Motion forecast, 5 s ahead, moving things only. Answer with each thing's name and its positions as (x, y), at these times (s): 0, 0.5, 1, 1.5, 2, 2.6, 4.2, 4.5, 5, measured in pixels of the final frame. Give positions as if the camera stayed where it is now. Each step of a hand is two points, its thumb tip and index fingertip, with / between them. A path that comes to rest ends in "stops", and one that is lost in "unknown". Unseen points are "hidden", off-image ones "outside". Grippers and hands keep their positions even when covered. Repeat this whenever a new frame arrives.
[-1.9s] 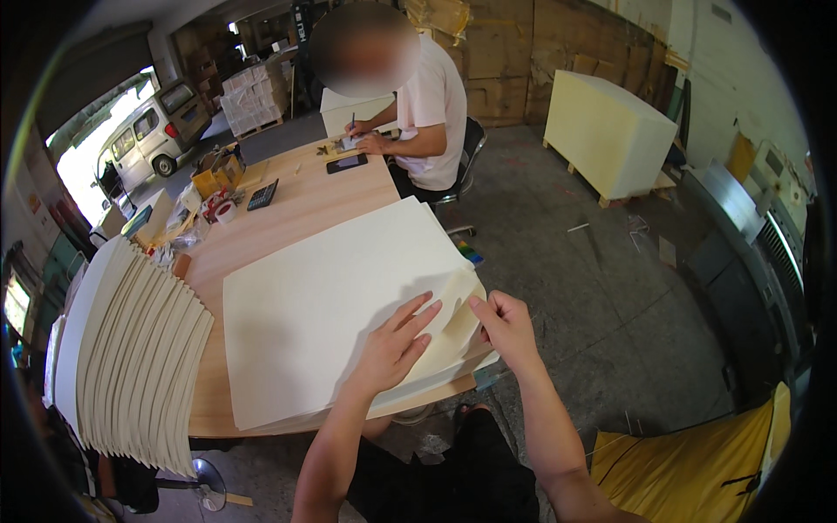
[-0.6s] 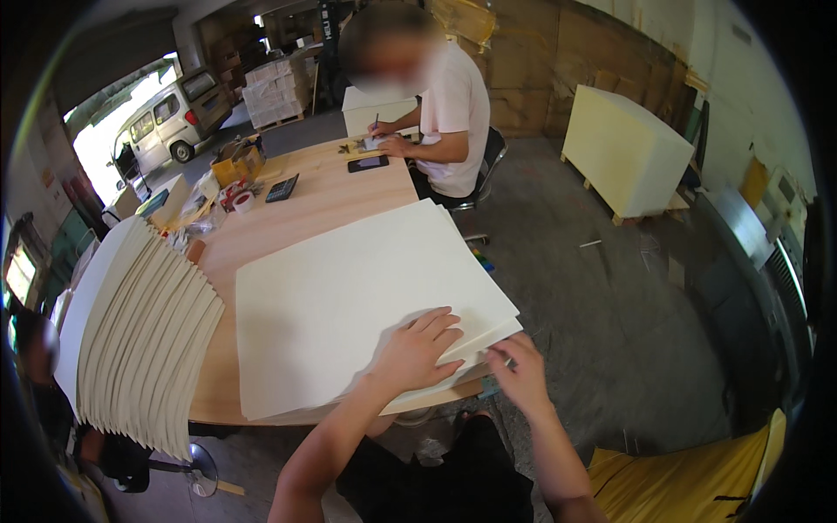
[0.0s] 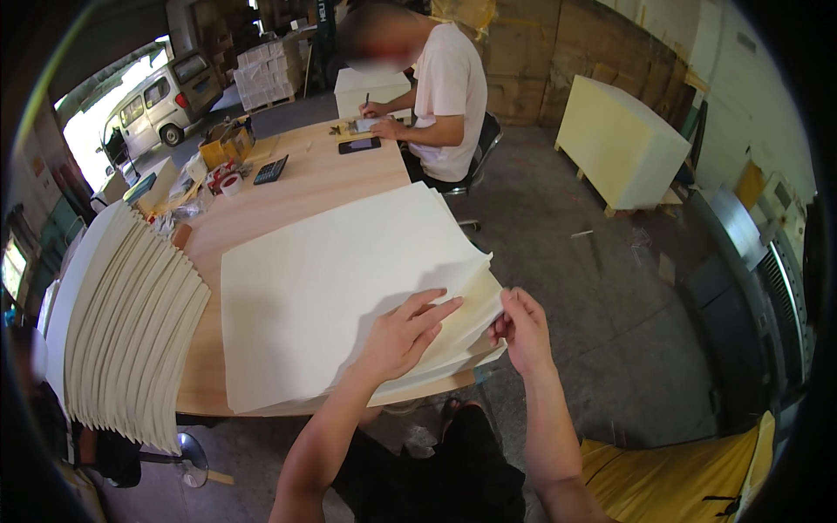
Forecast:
left hand: (439, 329)/(453, 309) (455, 364)/(457, 324) (443, 339)/(456, 316) (452, 354)/(457, 322) (443, 336)/(454, 312) (445, 344)/(456, 316) (451, 338)/(459, 309) (440, 325)/(464, 313) (456, 351)/(466, 320)
right hand: (497, 294)/(507, 318) (494, 288)/(501, 314) (494, 292)/(496, 318) (494, 285)/(493, 314) (486, 290)/(490, 318) (490, 292)/(494, 320) (496, 337)/(515, 346) (481, 304)/(495, 324) (487, 293)/(493, 318)

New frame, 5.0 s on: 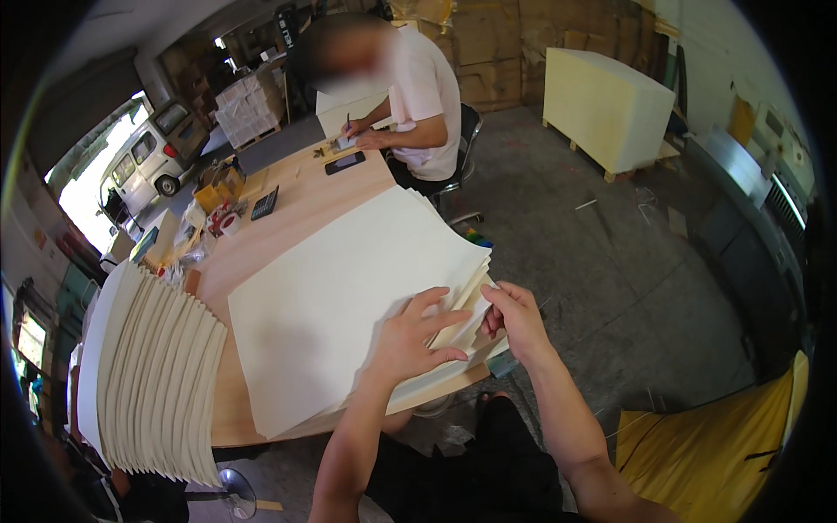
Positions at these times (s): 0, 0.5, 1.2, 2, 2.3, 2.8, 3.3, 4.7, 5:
left hand: (463, 348)/(467, 316) (452, 336)/(464, 310) (462, 353)/(467, 317) (455, 336)/(468, 312) (455, 338)/(468, 319) (459, 345)/(466, 317) (463, 349)/(471, 321) (456, 342)/(451, 301) (447, 329)/(453, 293)
right hand: (484, 286)/(495, 310) (494, 286)/(498, 312) (490, 284)/(496, 312) (490, 292)/(498, 321) (488, 290)/(495, 317) (495, 289)/(499, 317) (496, 286)/(502, 312) (496, 332)/(496, 324) (497, 318)/(520, 325)

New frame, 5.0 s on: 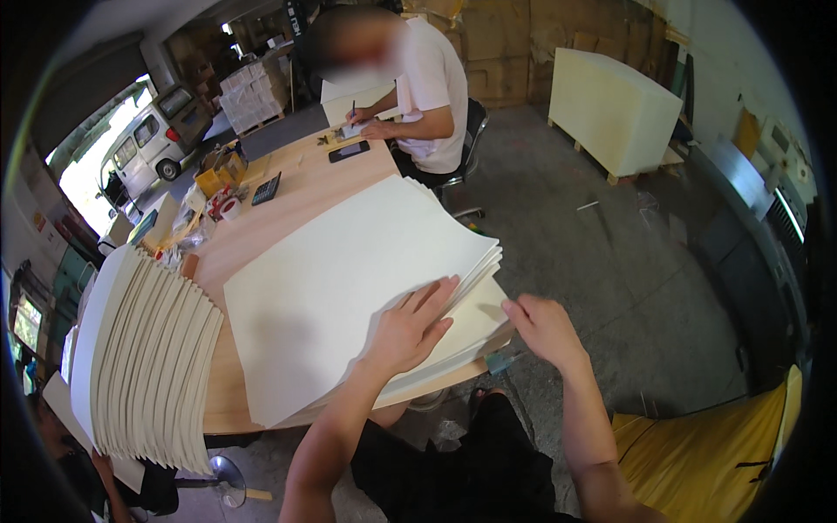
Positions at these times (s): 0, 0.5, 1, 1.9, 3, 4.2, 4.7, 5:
batch of large cream paper sheets: (351, 289) (352, 287) (354, 289) (354, 288) (354, 289) (360, 284) (356, 291) (368, 294)
left hand: (450, 320)/(458, 284) (453, 330)/(466, 307) (455, 345)/(467, 307) (460, 348)/(468, 312) (453, 335)/(470, 312) (446, 357)/(464, 322) (293, 401)/(284, 393) (383, 442)/(347, 428)
right hand: (500, 312)/(523, 320) (489, 280)/(497, 303) (496, 279)/(504, 305) (498, 281)/(506, 306) (500, 284)/(506, 312) (454, 364)/(451, 334) (457, 354)/(467, 314) (465, 341)/(472, 295)

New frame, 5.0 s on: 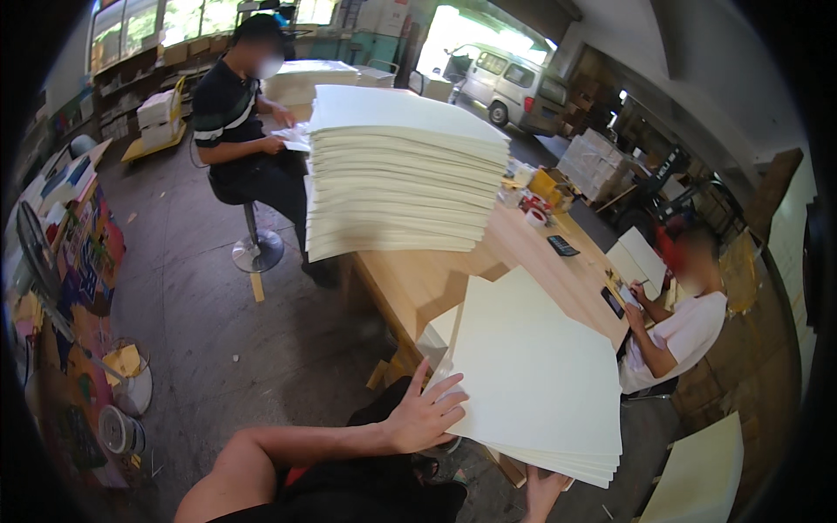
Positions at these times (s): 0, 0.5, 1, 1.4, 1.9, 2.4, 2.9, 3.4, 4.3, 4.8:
batch of large cream paper sheets: (536, 375) (539, 371) (557, 382) (530, 190) (397, 110) (401, 106) (434, 110) stops
batch of large cream paper sheets: (442, 335) (442, 335) (442, 335) (442, 335) (442, 335) (442, 335) (442, 335) (560, 382) stops
left hand: (454, 438)/(463, 408) (464, 373)/(473, 368) (484, 396)/(493, 367) (420, 229)/(418, 196) (333, 106)/(339, 109) (321, 101)/(330, 105) (443, 354)/(446, 350) (542, 440)/(547, 442) (542, 447)/(565, 435) (534, 455)/(556, 439)
right hand: (529, 462)/(564, 452) (561, 452)/(561, 452) (582, 448)/(575, 441) (587, 275)/(586, 260) (440, 121)/(445, 124) (420, 180)/(421, 181) (555, 501)/(548, 499) (567, 480)/(557, 500) (598, 456)/(583, 470) (601, 456)/(585, 468)

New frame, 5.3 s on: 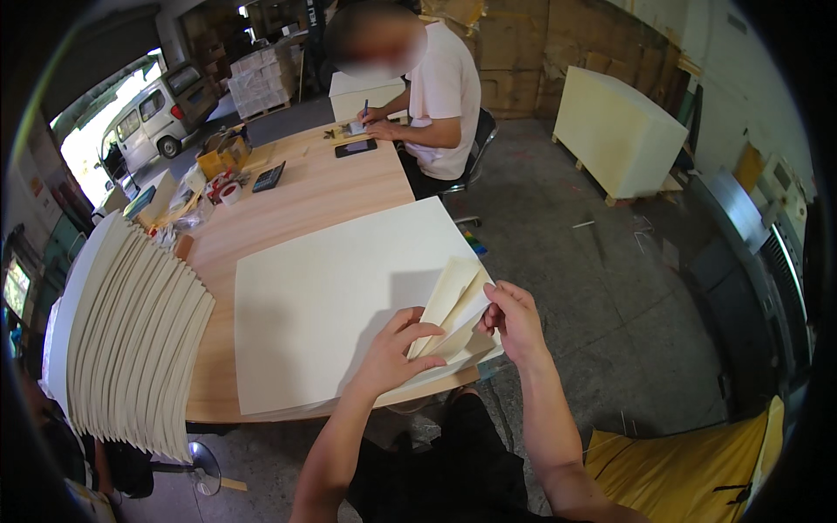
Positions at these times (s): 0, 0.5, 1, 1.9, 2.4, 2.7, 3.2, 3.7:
left hand: (440, 357)/(441, 331) (444, 359)/(445, 328) (447, 364)/(457, 329) (436, 338)/(451, 322) (449, 359)/(452, 326) (442, 341)/(452, 320) (446, 351)/(450, 322) (447, 354)/(453, 322)
right hand: (488, 282)/(495, 309) (491, 281)/(494, 308) (457, 371)/(452, 351) (487, 301)/(497, 322) (494, 289)/(497, 317) (485, 297)/(494, 320) (494, 290)/(498, 314) (493, 289)/(499, 314)

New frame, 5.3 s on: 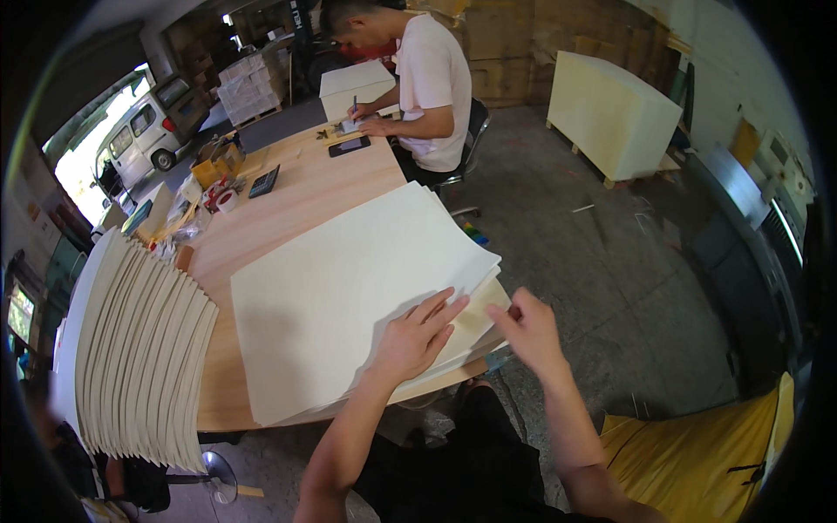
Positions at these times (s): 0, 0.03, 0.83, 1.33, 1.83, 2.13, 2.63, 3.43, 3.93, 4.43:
left hand: (451, 332)/(462, 305) (450, 331)/(463, 307) (460, 349)/(464, 315) (457, 342)/(463, 311) (459, 342)/(463, 320) (459, 348)/(462, 318) (457, 340)/(466, 319) (460, 346)/(465, 316) (461, 347)/(478, 317) (455, 348)/(466, 313)
right hand: (492, 304)/(509, 319) (486, 303)/(504, 318) (509, 277)/(508, 307) (506, 284)/(508, 309) (497, 280)/(503, 305) (501, 281)/(505, 307) (500, 280)/(502, 305) (522, 287)/(522, 309) (478, 351)/(471, 336) (479, 339)/(476, 332)

